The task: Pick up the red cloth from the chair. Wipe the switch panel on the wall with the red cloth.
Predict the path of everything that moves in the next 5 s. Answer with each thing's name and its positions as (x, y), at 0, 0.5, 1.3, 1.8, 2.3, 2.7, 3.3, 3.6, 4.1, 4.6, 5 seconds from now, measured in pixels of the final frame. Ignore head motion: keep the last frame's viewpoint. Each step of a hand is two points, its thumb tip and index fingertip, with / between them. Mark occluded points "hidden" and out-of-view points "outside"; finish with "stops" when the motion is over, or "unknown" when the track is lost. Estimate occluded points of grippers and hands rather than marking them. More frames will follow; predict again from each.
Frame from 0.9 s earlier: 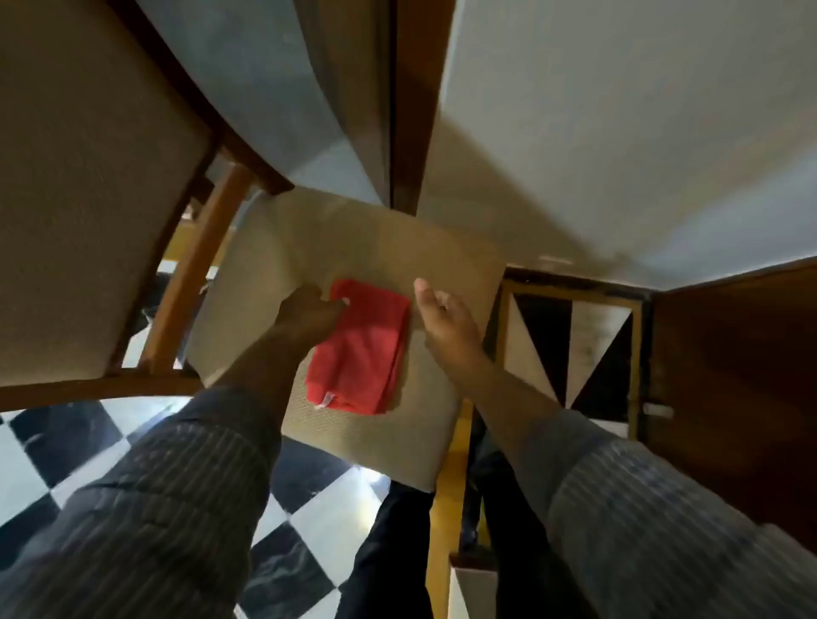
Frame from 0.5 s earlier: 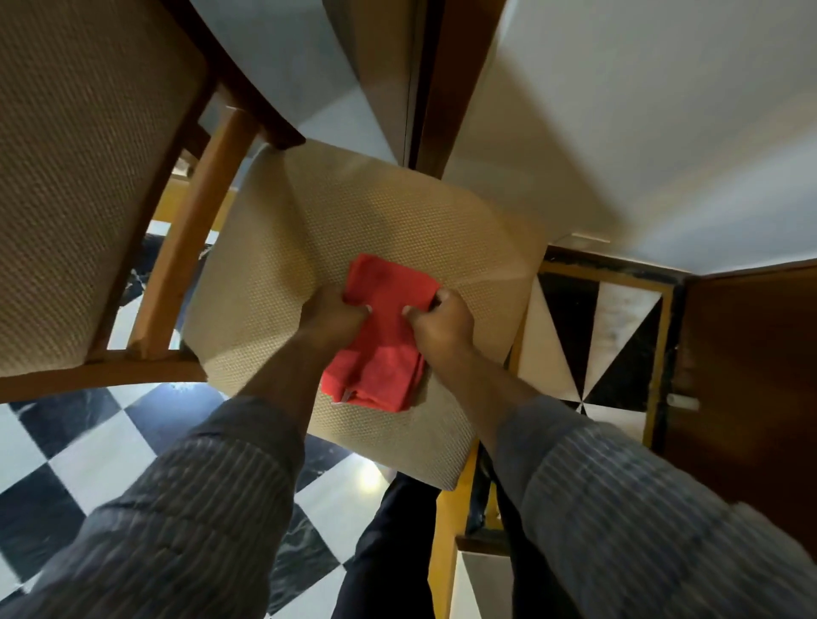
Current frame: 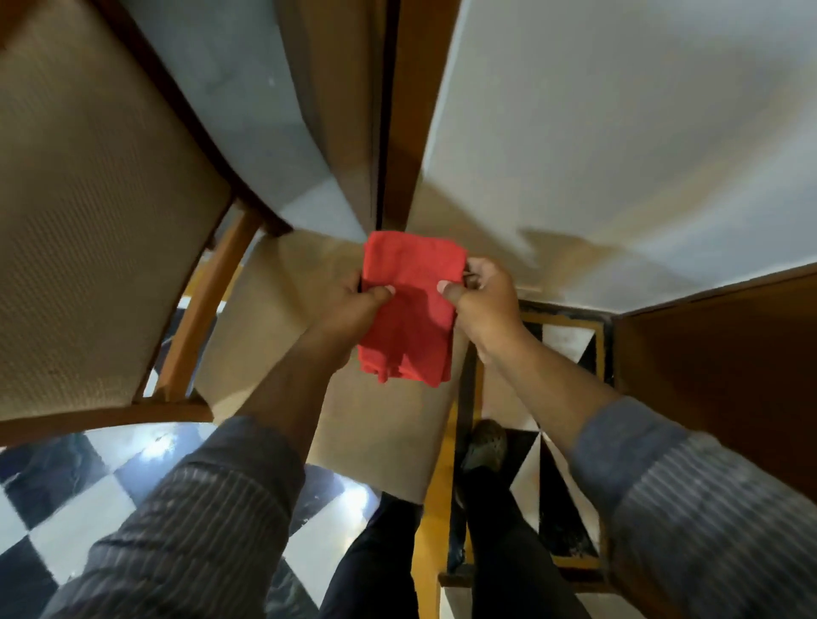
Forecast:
red cloth: (410, 306) outside hidden hidden hidden hidden hidden hidden hidden hidden hidden
left hand: (391, 293)/(391, 278) outside unknown
right hand: (438, 277)/(445, 259) outside unknown

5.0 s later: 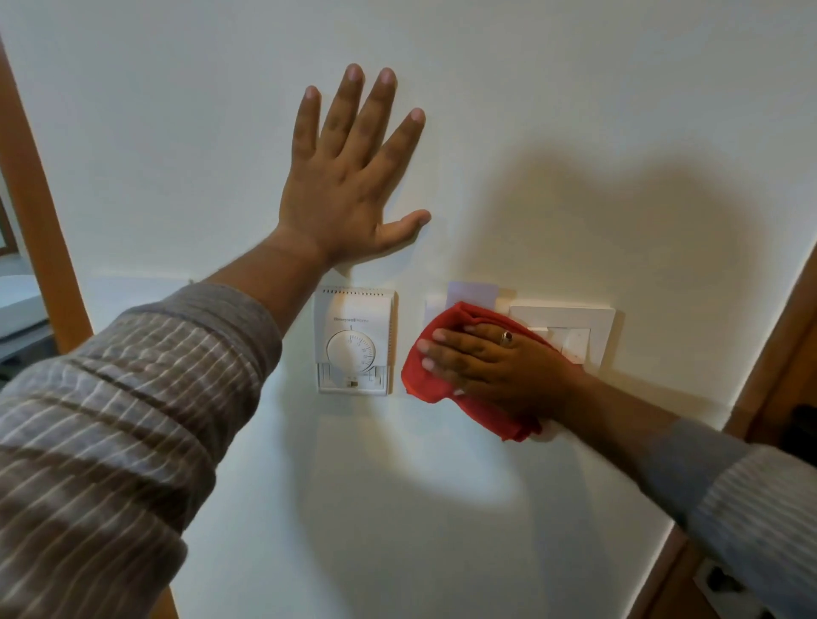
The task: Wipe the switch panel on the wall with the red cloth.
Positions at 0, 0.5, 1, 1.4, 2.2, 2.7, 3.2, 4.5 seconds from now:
red cloth: (485, 370) (484, 364) (479, 374) (488, 376) (483, 378) (489, 396) (489, 380) (464, 410)
left hand: (424, 201)/(410, 100) (437, 201)/(419, 97) (426, 215)/(407, 103) (427, 212)/(406, 99) (423, 215)/(404, 105) (426, 216)/(398, 107) (425, 216)/(399, 106) (424, 225)/(398, 131)
right hand: (457, 372)/(427, 349) (446, 366)/(418, 338) (450, 379)/(441, 341) (463, 378)/(446, 344) (463, 375)/(446, 343) (475, 399)/(448, 366) (465, 384)/(462, 340) (464, 345)/(450, 325)

